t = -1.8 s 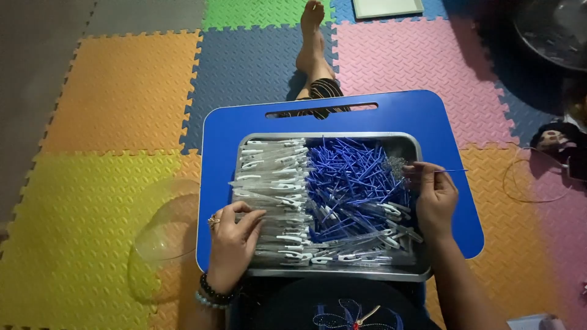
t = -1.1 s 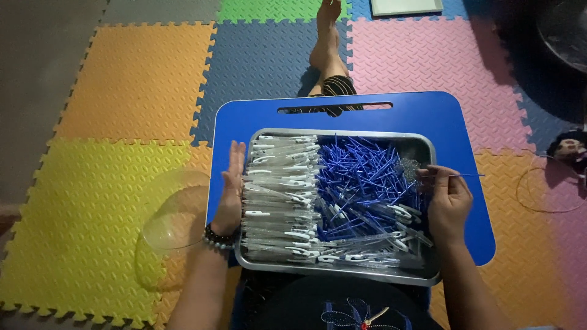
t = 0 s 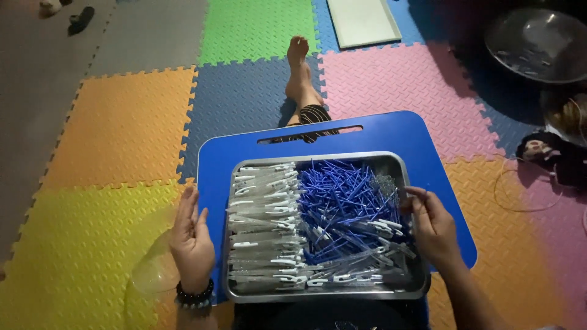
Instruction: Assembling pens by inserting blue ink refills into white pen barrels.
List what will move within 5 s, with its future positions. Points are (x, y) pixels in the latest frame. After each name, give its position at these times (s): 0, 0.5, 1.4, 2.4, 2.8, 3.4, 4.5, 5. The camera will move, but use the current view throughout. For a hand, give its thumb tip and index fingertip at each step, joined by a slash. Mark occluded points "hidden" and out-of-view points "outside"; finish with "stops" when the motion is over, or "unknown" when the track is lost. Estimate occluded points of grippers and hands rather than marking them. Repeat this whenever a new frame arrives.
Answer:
clear pen barrel with white clip: hidden hidden (321, 211) (333, 223) (334, 223) (332, 221) (330, 216) (329, 217)
blue ink refill: (417, 196) hidden hidden (367, 189) (368, 192) (369, 198) (366, 204) (364, 212)
left hand: (204, 217)/(195, 192) (287, 224)/(291, 200) (321, 209)/(325, 197) (335, 225)/(333, 196) (334, 224)/(332, 195) (334, 221)/(329, 194) (334, 218)/(328, 189) (331, 218)/(324, 188)
right hand: (416, 201)/(405, 190) (373, 262)/(368, 249) (361, 207)/(346, 214) (353, 192)/(350, 194) (339, 203)/(342, 196) (337, 204)/(341, 198) (335, 213)/(340, 204) (328, 207)/(335, 205)

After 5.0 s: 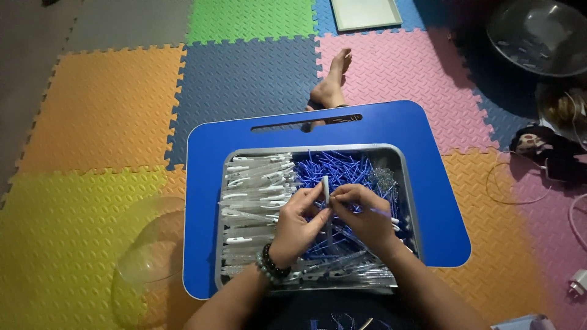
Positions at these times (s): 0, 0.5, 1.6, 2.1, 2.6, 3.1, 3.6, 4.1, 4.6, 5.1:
clear pen barrel with white clip: (327, 211) (328, 211) (337, 235) (340, 252) (336, 244) (332, 237) (314, 216) (238, 195) (258, 175) hidden
blue ink refill: (365, 207) (366, 173) hidden hidden hidden hidden hidden hidden hidden hidden
blue ink refill: hidden hidden (352, 191) (378, 180) (362, 190) (348, 187) (349, 182) (399, 162) (406, 164) hidden
left hand: (329, 212)/(322, 181) (329, 207)/(324, 179) (341, 234)/(347, 205) (346, 253)/(361, 210) (341, 244)/(353, 201) (337, 220)/(343, 193) (324, 197)/(333, 200) (241, 194)/(194, 157) (255, 187)/(266, 174) (314, 210)/(324, 195)
right hand: (327, 202)/(334, 200) (346, 192)/(353, 162) (358, 174)/(350, 178) (394, 156)/(386, 152) (365, 167)/(350, 164) (351, 176)/(343, 181) (353, 174)/(349, 177) (393, 164)/(390, 166) (402, 166)/(402, 166) (389, 216)/(386, 209)

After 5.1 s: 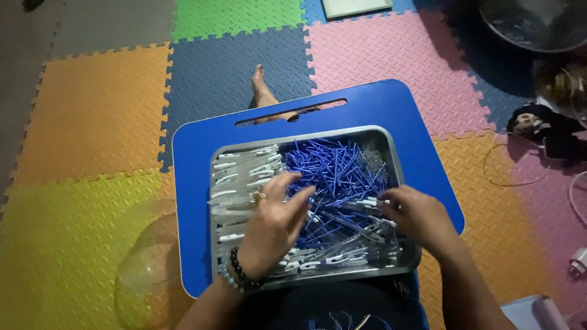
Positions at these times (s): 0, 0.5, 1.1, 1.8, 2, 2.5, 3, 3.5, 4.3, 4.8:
clear pen barrel with white clip: hidden (355, 210) (326, 206) (326, 205) (326, 206) (325, 206) (324, 206) (324, 205) (331, 218) (333, 223)
blue ink refill: hidden hidden (367, 182) (359, 186) (360, 189) (356, 193) (357, 194) (350, 220) hidden hidden
left hand: (305, 205)/(314, 189) (342, 217)/(345, 198) (331, 211)/(332, 190) (331, 208)/(329, 185) (332, 210)/(329, 186) (332, 209)/(325, 188) (332, 210)/(326, 188) (331, 208)/(326, 188) (336, 221)/(336, 198) (337, 228)/(339, 204)
right hand: (384, 207)/(380, 199) (399, 216)/(384, 200) (356, 187)/(352, 182) (337, 197)/(343, 185) (333, 198)/(338, 189) (324, 194)/(331, 190) (325, 196)/(329, 193) (326, 205)/(319, 200) (333, 177)/(330, 179) (338, 178)/(339, 184)

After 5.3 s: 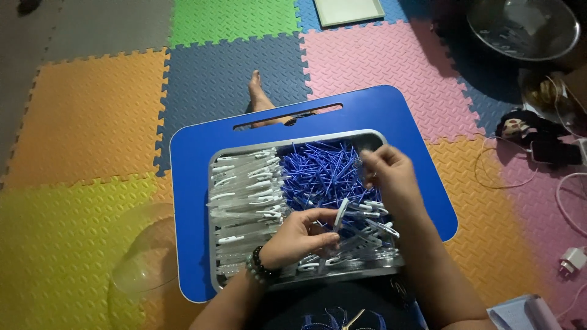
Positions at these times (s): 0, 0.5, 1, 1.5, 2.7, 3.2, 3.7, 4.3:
clear pen barrel with white clip: (335, 232) (320, 229) (298, 238) (278, 227) (244, 206) hidden hidden hidden
blue ink refill: (362, 170) (330, 201) (337, 193) (362, 184) hidden hidden hidden hidden
left hand: (338, 238)/(341, 212) (325, 215)/(329, 201) (311, 220)/(313, 219) (275, 212)/(267, 174) (265, 211)/(269, 202) (305, 222)/(305, 211) (333, 248)/(339, 252) (341, 235)/(344, 222)
right hand: (362, 152)/(368, 164) (341, 178)/(318, 195) (350, 173)/(335, 181) (375, 169)/(351, 171) (409, 156)/(400, 143) (380, 213)/(373, 199) (380, 213)/(377, 204) (360, 210)/(354, 199)

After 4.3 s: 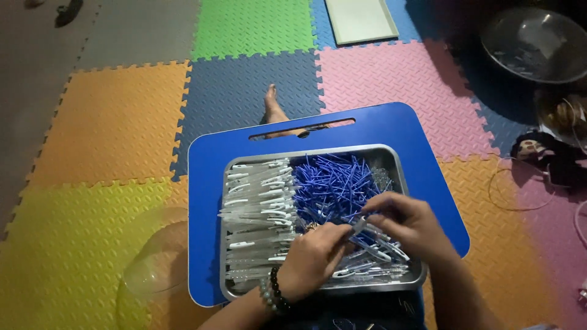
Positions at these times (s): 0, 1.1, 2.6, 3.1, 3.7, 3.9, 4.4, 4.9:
clear pen barrel with white clip: (349, 233) (321, 212) (327, 217) (330, 217) (329, 216) (325, 215) (333, 227) (340, 237)
blue ink refill: hidden (402, 182) (360, 201) (368, 209) (360, 236) (368, 205) hidden hidden
left hand: (350, 247)/(354, 233) (326, 219)/(321, 192) (334, 226)/(328, 194) (336, 226)/(326, 194) (334, 226)/(329, 194) (329, 224)/(321, 193) (337, 237)/(338, 204) (343, 248)/(349, 217)
right hand: (370, 221)/(364, 211) (408, 164)/(391, 183) (339, 210)/(340, 201) (333, 210)/(339, 205) (333, 220)/(335, 214) (344, 218)/(355, 179) (354, 200)/(345, 193) (359, 190)/(352, 192)

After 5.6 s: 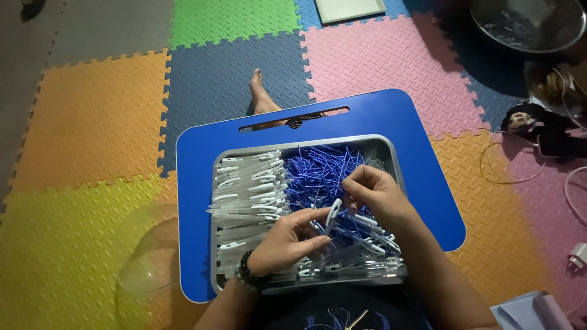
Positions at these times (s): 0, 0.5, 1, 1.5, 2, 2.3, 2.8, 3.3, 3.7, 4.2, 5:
clear pen barrel with white clip: (327, 233) (326, 235) (325, 243) (305, 239) (296, 253) (293, 255) (239, 216) hidden hidden hidden hidden
clear pen barrel with white clip: hidden hidden hidden hidden hidden hidden hidden hidden (372, 252) (369, 233) (323, 214)
blue ink refill: (343, 196) (340, 197) (362, 182) (318, 211) (323, 209) (329, 204) (403, 164) (411, 162) (421, 159) (425, 165) (364, 204)
left hand: (329, 242)/(336, 211) (329, 245)/(336, 214) (325, 253)/(336, 223) (310, 229)/(317, 224) (303, 240)/(308, 239) (299, 242)/(305, 240) (242, 229)/(246, 216) (280, 233)/(283, 219) (352, 253)/(369, 248) (368, 237)/(370, 232) (326, 214)/(325, 188)
right hand: (343, 184)/(346, 189) (343, 189)/(342, 194) (364, 163)/(372, 172) (327, 200)/(302, 214) (330, 199)/(320, 199) (334, 195)/(326, 196) (394, 166)/(395, 165) (401, 165)/(399, 163) (409, 163)/(404, 164) (393, 171)/(391, 166) (331, 208)/(334, 202)

